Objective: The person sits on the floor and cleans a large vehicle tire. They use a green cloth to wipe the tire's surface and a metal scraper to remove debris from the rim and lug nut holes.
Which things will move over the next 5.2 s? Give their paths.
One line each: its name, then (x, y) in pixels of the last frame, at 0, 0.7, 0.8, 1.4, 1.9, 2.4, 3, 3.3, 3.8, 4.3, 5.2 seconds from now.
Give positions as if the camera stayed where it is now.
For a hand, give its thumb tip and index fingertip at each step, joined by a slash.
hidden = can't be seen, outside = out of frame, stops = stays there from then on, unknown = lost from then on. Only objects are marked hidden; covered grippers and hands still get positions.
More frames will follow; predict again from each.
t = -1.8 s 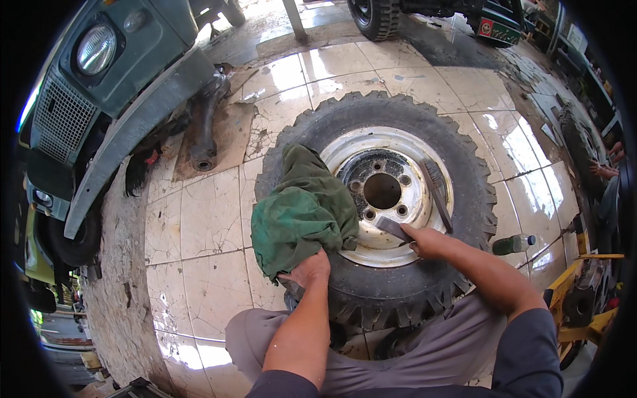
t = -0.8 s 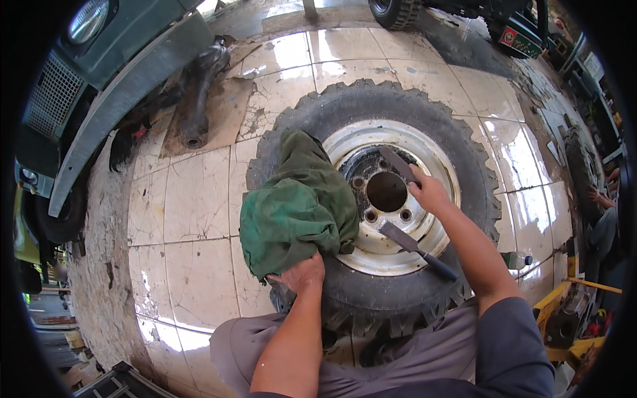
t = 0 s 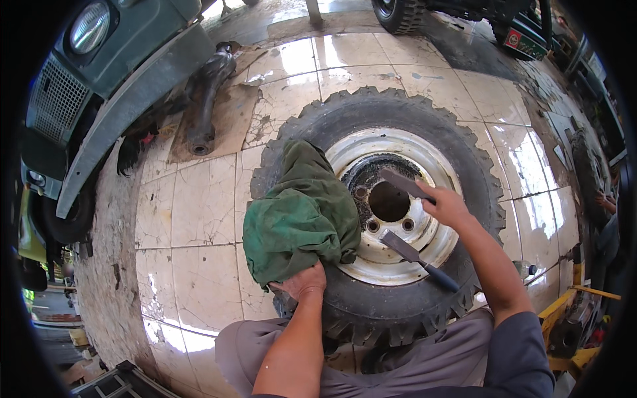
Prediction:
long wooden-handled wire brush: (418, 192) (436, 182) (419, 190) (418, 175) (408, 195) (406, 181) (426, 189) (416, 187) (394, 176) (405, 182) (433, 200)
right hand: (424, 203)/(416, 182) (435, 196)/(432, 177) (423, 201)/(420, 181) (420, 191)/(414, 170) (412, 207)/(407, 187) (408, 193)/(409, 173) (423, 196)/(425, 177) (422, 197)/(423, 177) (398, 185)/(395, 165) (404, 194)/(404, 176) (435, 201)/(438, 185)

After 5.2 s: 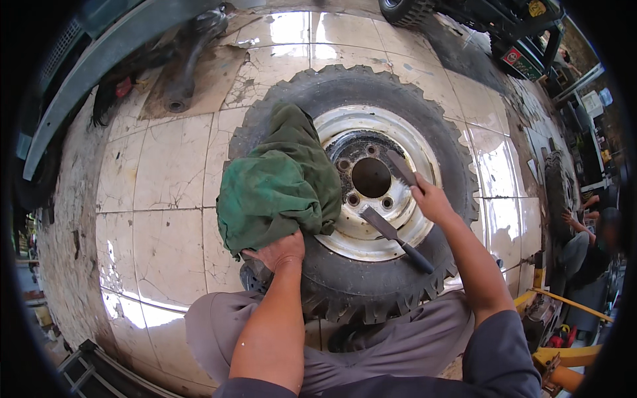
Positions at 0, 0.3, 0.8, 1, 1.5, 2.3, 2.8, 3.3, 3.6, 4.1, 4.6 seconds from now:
metal scraper with dark blue handle: (397, 239) (397, 239) (397, 239) (397, 239) (397, 239) (397, 239) (397, 239) (397, 239) (397, 239) (397, 232) (432, 204)
long wooden-handled wire brush: (414, 183) (409, 185) (409, 181) (419, 199) (418, 184) (399, 168) (406, 175) (437, 201) (426, 208) stops
right hand: (414, 185)/(418, 170) (412, 187)/(417, 174) (410, 188)/(412, 179) (420, 199)/(422, 184) (418, 187)/(419, 171) (399, 172)/(402, 156) (408, 178)/(412, 164) (436, 210)/(441, 188) (428, 218)/(432, 193) (395, 236)/(388, 219) (428, 192)/(430, 177)

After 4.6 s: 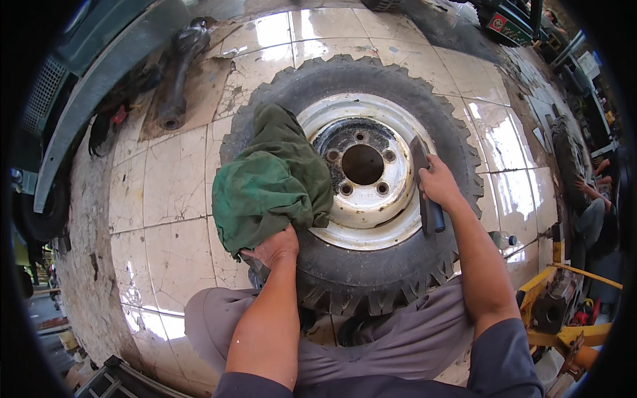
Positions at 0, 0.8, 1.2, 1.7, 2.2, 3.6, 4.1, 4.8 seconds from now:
metal scraper with dark blue handle: (428, 184) (410, 178) (408, 178) (407, 177) (407, 177) (412, 173) (408, 174) (404, 174)
right hand: (423, 172)/(425, 156) (407, 166)/(405, 145) (406, 166)/(405, 145) (404, 167)/(405, 146) (404, 167)/(404, 145) (407, 167)/(399, 143) (407, 170)/(397, 146) (406, 176)/(390, 154)

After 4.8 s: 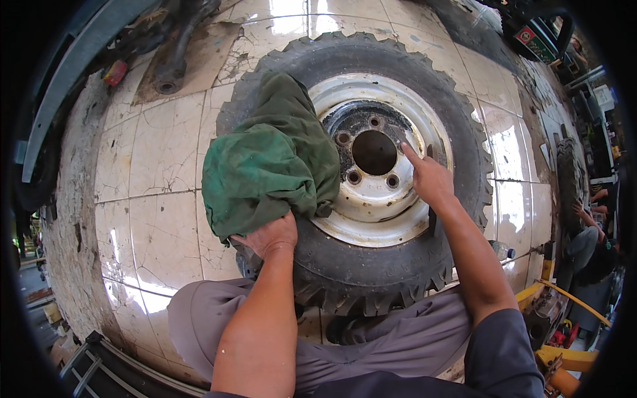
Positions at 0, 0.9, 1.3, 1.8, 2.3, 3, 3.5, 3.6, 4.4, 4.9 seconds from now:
metal scraper with dark blue handle: (421, 169) (427, 171) (429, 168) (426, 169) (428, 168) stops
right hand: (422, 172)/(408, 145) (425, 165)/(417, 138) (425, 164)/(418, 137) (424, 164)/(418, 139) (428, 163)/(423, 138) stops

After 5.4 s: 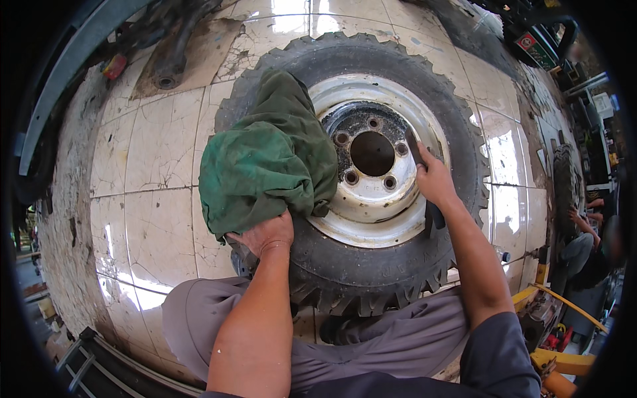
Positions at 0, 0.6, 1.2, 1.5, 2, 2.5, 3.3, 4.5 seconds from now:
metal scraper with dark blue handle: (424, 176) (426, 172) (430, 179) (443, 161) stops
right hand: (423, 165)/(421, 141) (424, 165)/(423, 142) (426, 167)/(424, 146) (442, 161)/(442, 146) (441, 158)/(433, 140) (438, 161)/(431, 141) stops

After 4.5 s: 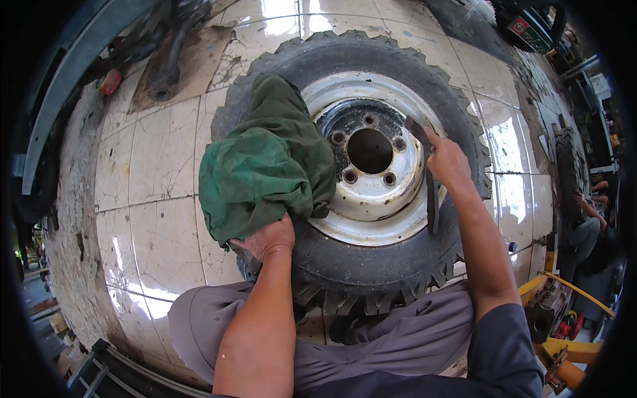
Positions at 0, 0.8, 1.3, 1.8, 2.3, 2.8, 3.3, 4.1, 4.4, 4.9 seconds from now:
metal scraper with dark blue handle: (437, 152) (423, 170) (429, 155) (427, 156) (428, 155) (426, 161) (423, 167) (421, 165) (419, 167) (432, 162)
right hand: (435, 155)/(426, 133) (423, 156)/(422, 139) (420, 142)/(413, 137) (420, 141)/(413, 141) (421, 141)/(414, 144) (420, 147)/(411, 137) (418, 151)/(411, 136) (414, 151)/(409, 139) (413, 151)/(409, 135) (427, 148)/(423, 134)

